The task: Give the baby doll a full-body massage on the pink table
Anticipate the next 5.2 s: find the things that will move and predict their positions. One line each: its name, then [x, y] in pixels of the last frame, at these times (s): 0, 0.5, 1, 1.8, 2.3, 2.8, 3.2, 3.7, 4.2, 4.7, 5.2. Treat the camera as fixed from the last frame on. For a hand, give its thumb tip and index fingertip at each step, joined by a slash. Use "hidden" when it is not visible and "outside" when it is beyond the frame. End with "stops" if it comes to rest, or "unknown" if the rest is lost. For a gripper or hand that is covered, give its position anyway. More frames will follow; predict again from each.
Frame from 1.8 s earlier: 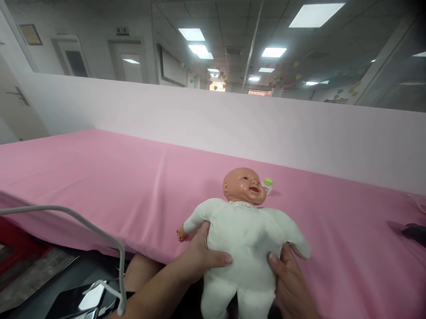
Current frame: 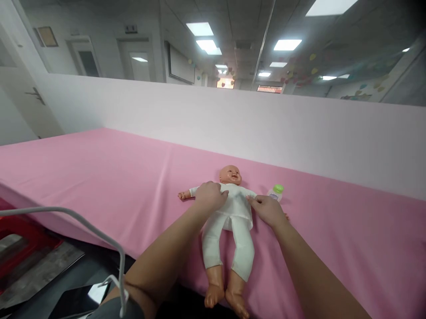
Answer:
left hand: [226, 191]/[218, 193] [231, 158]/[229, 161] [233, 163]/[233, 165] [232, 166]/[231, 164] [235, 169]/[230, 164] [233, 166]/[231, 164] [230, 167]/[229, 165] [236, 169]/[229, 166] [229, 168]/[227, 165] [234, 170]/[230, 165] [229, 167]/[229, 165]
right hand: [245, 196]/[256, 210] [248, 168]/[246, 171] [243, 165]/[239, 164] [239, 166]/[239, 164] [236, 169]/[239, 165] [239, 167]/[239, 165] [240, 169]/[240, 165] [236, 168]/[239, 166] [239, 170]/[238, 165] [234, 169]/[236, 164] [238, 169]/[237, 164]

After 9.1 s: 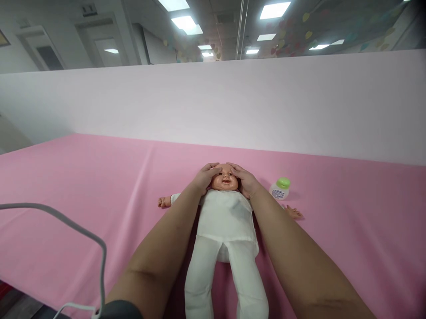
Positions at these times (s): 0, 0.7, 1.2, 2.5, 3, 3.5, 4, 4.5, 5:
left hand: [222, 169]/[220, 165] [223, 174]/[220, 166] [221, 166]/[220, 167] [226, 191]/[217, 165] [224, 188]/[217, 165] [222, 184]/[216, 164] [225, 186]/[214, 164] [220, 177]/[214, 166] [225, 184]/[213, 164]
right hand: [229, 169]/[227, 164] [225, 173]/[226, 164] [227, 166]/[226, 164] [225, 190]/[232, 165] [229, 189]/[233, 165] [230, 183]/[233, 166] [226, 185]/[233, 166] [234, 176]/[232, 168] [225, 185]/[233, 167]

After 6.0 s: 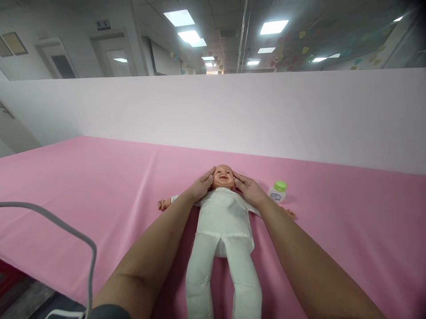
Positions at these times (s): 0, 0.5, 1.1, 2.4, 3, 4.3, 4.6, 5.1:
left hand: [214, 175]/[215, 168] [224, 186]/[214, 168] [220, 183]/[216, 170] [221, 183]/[214, 169] [215, 176]/[214, 169] [215, 175]/[215, 169] [220, 181]/[213, 169] [223, 185]/[215, 170]
right hand: [233, 178]/[230, 171] [223, 188]/[231, 169] [229, 186]/[231, 171] [225, 184]/[228, 179] [232, 178]/[229, 176] [233, 179]/[229, 176] [227, 182]/[229, 175] [225, 185]/[229, 175]

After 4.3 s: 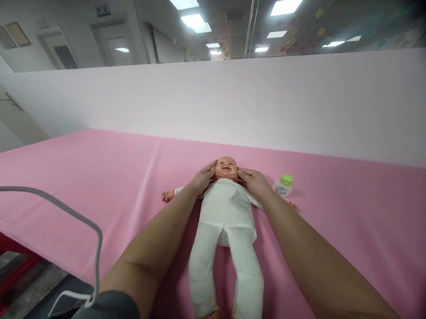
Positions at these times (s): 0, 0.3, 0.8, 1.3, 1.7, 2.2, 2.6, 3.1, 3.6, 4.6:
left hand: [218, 167]/[218, 161] [224, 173]/[217, 161] [227, 177]/[218, 162] [219, 168]/[220, 161] [216, 167]/[218, 161] [214, 168]/[213, 161] [197, 177]/[197, 170] [281, 175]/[285, 181] [280, 170]/[289, 184] [203, 181]/[225, 197]
right hand: [237, 171]/[233, 168] [231, 174]/[233, 167] [229, 177]/[233, 167] [236, 173]/[233, 167] [238, 169]/[231, 169] [236, 171]/[232, 168] [249, 168]/[247, 164] [287, 178]/[283, 168] [301, 185]/[288, 169] [235, 202]/[225, 188]

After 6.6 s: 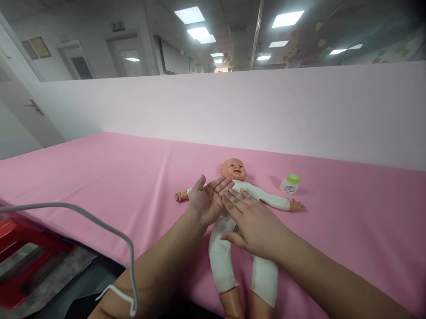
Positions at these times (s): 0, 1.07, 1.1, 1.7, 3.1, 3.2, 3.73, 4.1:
left hand: [205, 175]/[225, 176] [205, 176]/[222, 172] [205, 176]/[223, 172] [209, 175]/[235, 178] [236, 236]/[238, 202] [237, 235]/[237, 200] [236, 239]/[239, 204] [247, 227]/[252, 205]
right hand: [221, 236]/[221, 198] [214, 254]/[212, 206] [213, 256]/[211, 207] [216, 240]/[220, 195] [247, 240]/[232, 213] [243, 236]/[231, 205] [246, 199]/[248, 185] [247, 200]/[247, 185]

